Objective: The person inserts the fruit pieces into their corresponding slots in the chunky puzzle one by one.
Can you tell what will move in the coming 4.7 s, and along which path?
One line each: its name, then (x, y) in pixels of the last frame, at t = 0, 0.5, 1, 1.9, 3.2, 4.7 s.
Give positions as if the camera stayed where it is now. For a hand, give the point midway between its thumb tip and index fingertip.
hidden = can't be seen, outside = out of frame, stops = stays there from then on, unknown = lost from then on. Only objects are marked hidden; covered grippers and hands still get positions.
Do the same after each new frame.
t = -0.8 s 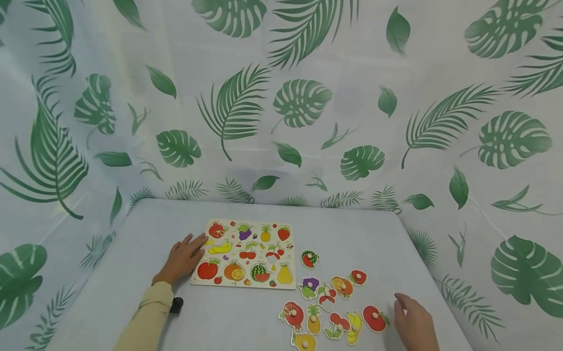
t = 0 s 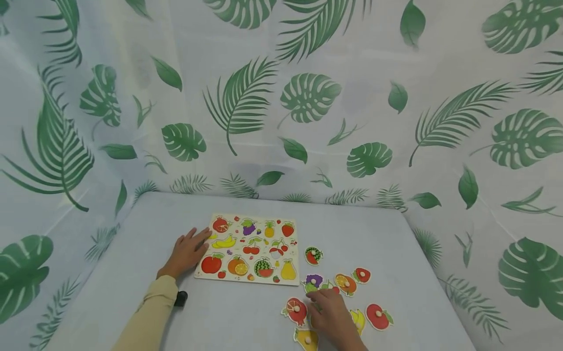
red pomegranate puzzle piece: (296, 311) (292, 310) (278, 286) (236, 236) (219, 224) (218, 223)
right hand: (315, 302) (299, 311) (288, 282) (245, 235) (229, 220) (230, 220)

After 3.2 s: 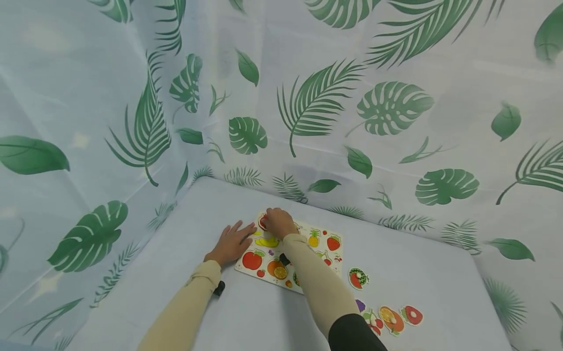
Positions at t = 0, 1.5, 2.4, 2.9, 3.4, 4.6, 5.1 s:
purple grape puzzle piece: (359, 306) (359, 306) (359, 306) (359, 306) (356, 307) (349, 298) (327, 272)
right hand: (275, 220) (277, 220) (325, 234) (360, 268) (366, 307) (361, 299) (339, 273)

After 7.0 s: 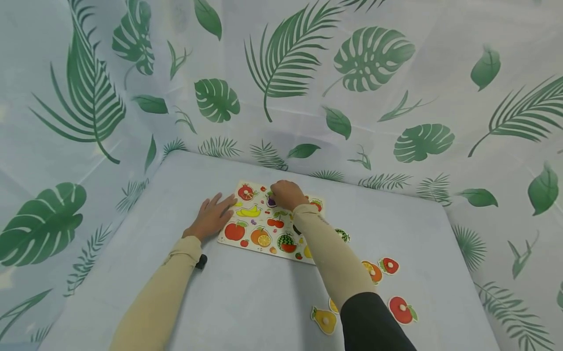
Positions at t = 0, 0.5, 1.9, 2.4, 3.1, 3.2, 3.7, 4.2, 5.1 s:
pineapple puzzle piece: (333, 303) (333, 303) (333, 303) (333, 303) (336, 296) (337, 296) (337, 298) (338, 295) (321, 248)
right hand: (282, 197) (281, 198) (314, 203) (343, 242) (340, 306) (342, 304) (344, 303) (346, 298) (327, 248)

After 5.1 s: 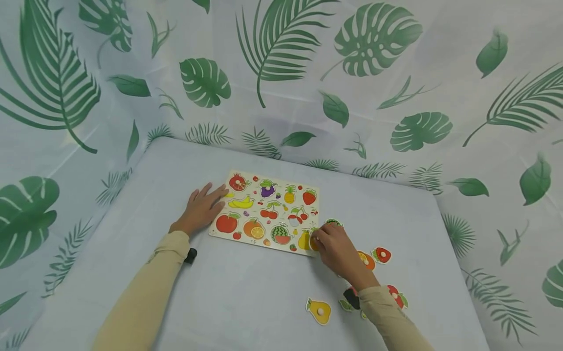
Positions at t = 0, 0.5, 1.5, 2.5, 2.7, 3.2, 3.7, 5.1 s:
pineapple puzzle piece: (316, 240) (299, 205) (292, 185) (288, 194) stops
right hand: (323, 240) (306, 205) (301, 183) (297, 193) (296, 194) (296, 194) (302, 194) (364, 223)

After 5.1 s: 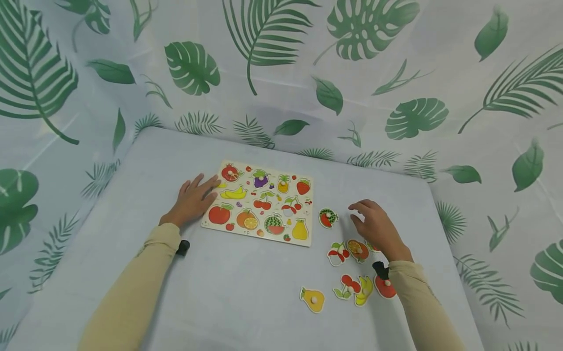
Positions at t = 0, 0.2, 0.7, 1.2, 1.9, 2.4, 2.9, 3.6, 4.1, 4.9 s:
red strawberry puzzle piece: hidden hidden (377, 242) (376, 242) (375, 241) (368, 238) (356, 224) (339, 209) (332, 197) (316, 183)
right hand: (359, 214) (370, 223) (381, 238) (383, 245) (384, 244) (376, 239) (364, 225) (349, 211) (342, 197) (325, 184)

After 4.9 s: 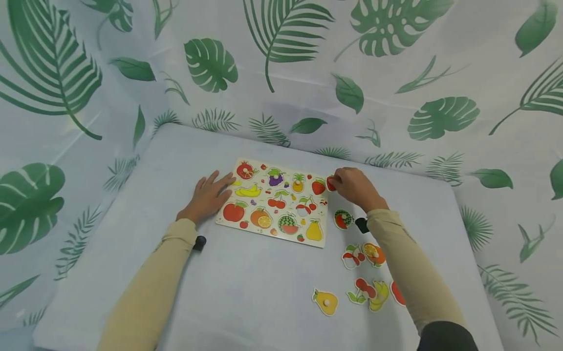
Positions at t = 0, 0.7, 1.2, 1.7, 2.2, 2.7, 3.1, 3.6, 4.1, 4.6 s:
red strawberry puzzle piece: (332, 183) (315, 177) (316, 185) stops
right hand: (341, 184) (324, 176) (325, 184) (326, 185) (325, 185) (329, 184) (337, 191) (352, 209) (360, 225) (371, 243)

